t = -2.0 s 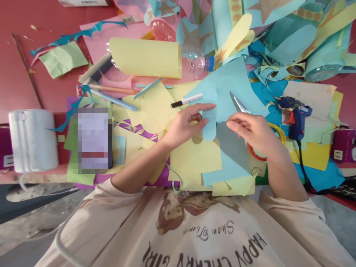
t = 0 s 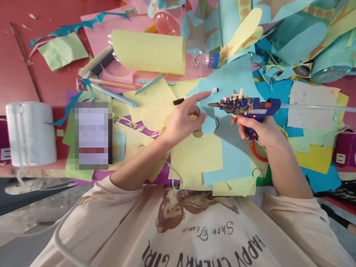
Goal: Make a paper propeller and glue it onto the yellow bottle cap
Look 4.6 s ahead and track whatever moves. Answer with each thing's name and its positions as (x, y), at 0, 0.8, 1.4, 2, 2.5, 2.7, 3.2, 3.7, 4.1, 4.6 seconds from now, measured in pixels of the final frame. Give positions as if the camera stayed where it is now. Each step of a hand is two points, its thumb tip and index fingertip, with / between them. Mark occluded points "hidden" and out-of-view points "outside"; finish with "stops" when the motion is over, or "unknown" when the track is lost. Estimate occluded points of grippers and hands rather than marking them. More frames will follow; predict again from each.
small light blue rounded paper strip: (206, 108) (209, 111) (208, 109) (206, 105) (206, 104) (206, 104) (207, 105) (208, 107) (206, 106) (199, 97)
dark blue hot glue gun: (250, 109) (244, 112) (247, 110) (249, 108) (250, 106) (251, 105) (311, 98) (306, 110) (309, 115) (309, 115)
left hand: (204, 115)/(212, 94) (205, 119)/(214, 97) (204, 117)/(214, 94) (203, 116)/(212, 91) (201, 115)/(210, 91) (202, 115)/(210, 90) (204, 117)/(212, 92) (204, 118)/(214, 95) (204, 116)/(212, 92) (200, 108)/(200, 80)
right hand: (235, 119)/(238, 124) (230, 123)/(233, 127) (232, 121)/(236, 128) (234, 119)/(240, 126) (236, 117)/(243, 125) (236, 115)/(241, 120) (299, 108)/(306, 120) (303, 114)/(305, 122) (211, 121)/(221, 129) (221, 115)/(223, 109)

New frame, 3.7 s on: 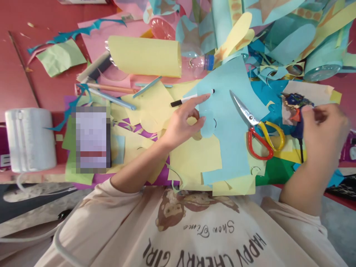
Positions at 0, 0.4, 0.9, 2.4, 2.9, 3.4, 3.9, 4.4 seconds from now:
small light blue rounded paper strip: (205, 108) (202, 107) (196, 99) (211, 112) (211, 113) (211, 113) (212, 114) (207, 126)
left hand: (201, 119)/(210, 96) (201, 117)/(207, 93) (197, 109)/(195, 83) (203, 120)/(215, 101) (202, 121)/(215, 101) (202, 122)/(214, 103) (204, 119)/(205, 92) (212, 116)/(212, 118)
right hand: (297, 112)/(299, 119) (208, 121)/(218, 129) (218, 115)/(219, 109) (215, 119)/(217, 119) (215, 119)/(216, 119) (215, 119)/(216, 119) (218, 117)/(224, 115) (219, 125)/(222, 125)

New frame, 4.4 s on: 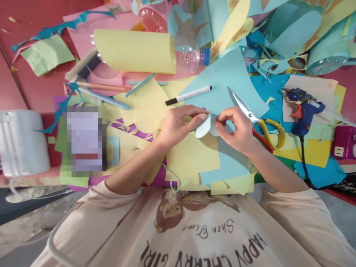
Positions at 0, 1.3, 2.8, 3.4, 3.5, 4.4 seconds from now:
left hand: (209, 115)/(209, 116) (206, 117)/(205, 115) (208, 123)/(205, 123) stops
right hand: (216, 124)/(219, 124) (217, 120)/(216, 126) (212, 122)/(213, 124) (211, 125)/(212, 128) stops

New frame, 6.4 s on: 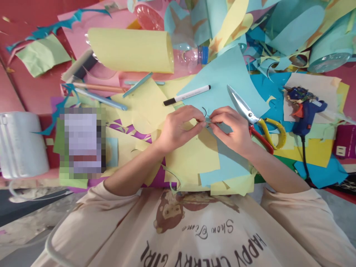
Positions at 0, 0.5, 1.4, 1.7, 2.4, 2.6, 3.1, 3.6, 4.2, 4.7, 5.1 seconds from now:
small light blue rounded paper strip: (207, 121) (208, 121) (205, 123) (210, 121) (206, 129) (206, 130) (215, 127) (223, 123) (213, 130) (197, 120) (165, 119)
left hand: (205, 122)/(205, 126) (205, 121)/(204, 124) (205, 118)/(201, 123) (195, 105)/(196, 111) (203, 122)/(204, 111) (204, 118)/(201, 109) (182, 99)/(178, 121) (182, 98)/(178, 106) (206, 131)/(205, 90) (193, 111)/(199, 111) (163, 113)/(166, 112)
right hand: (212, 124)/(212, 128) (212, 125)/(212, 128) (211, 124)/(212, 129) (214, 117)/(217, 123) (207, 123)/(211, 128) (209, 120)/(212, 125) (223, 112)/(229, 122) (231, 107)/(235, 118) (219, 115)/(222, 125) (216, 115)/(219, 124) (217, 115)/(225, 132)

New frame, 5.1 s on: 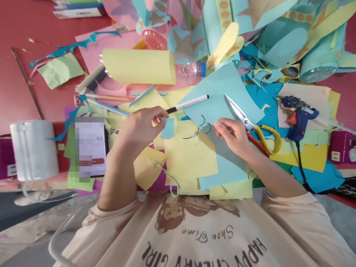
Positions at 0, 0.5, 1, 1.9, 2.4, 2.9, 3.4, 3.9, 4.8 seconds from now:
scissors with red and yellow handles: (249, 125) (246, 124) (267, 125) (268, 134) stops
white marker with black cap: (187, 104) (189, 103) (160, 99) stops
large light blue paper sheet: (222, 95) (222, 95) (222, 95) (221, 107) (215, 151) (212, 154) (212, 150) (210, 151) (209, 150)
left hand: (165, 120)/(168, 120) (175, 110)/(175, 108) (145, 106)/(147, 94) (197, 134)/(198, 112) (186, 128)/(191, 111) (192, 142)/(194, 127) (202, 163)/(208, 148) (204, 158)/(208, 141) (207, 162)/(211, 144)
right hand: (214, 123)/(222, 138) (236, 121)/(236, 113) (261, 124)/(262, 114) (226, 149)/(221, 148) (206, 187)/(208, 174) (219, 127)/(214, 119) (223, 118)/(216, 120) (214, 140)/(206, 124) (215, 153)/(206, 137)

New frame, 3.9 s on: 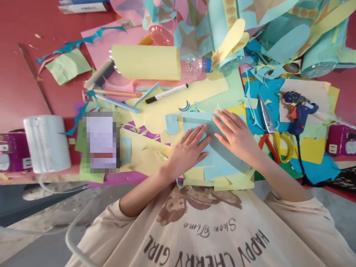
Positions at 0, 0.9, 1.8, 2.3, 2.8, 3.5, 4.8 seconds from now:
left hand: (208, 151)/(212, 135) (211, 155)/(215, 138) (211, 152)/(210, 131) (212, 151)/(211, 128) (212, 150)/(210, 127) (212, 150)/(211, 127) (212, 146)/(211, 125)
right hand: (218, 133)/(211, 118) (218, 146)/(210, 131) (217, 146)/(211, 131) (217, 145)/(212, 131) (217, 146)/(212, 130) (216, 145)/(212, 130) (217, 143)/(212, 129)

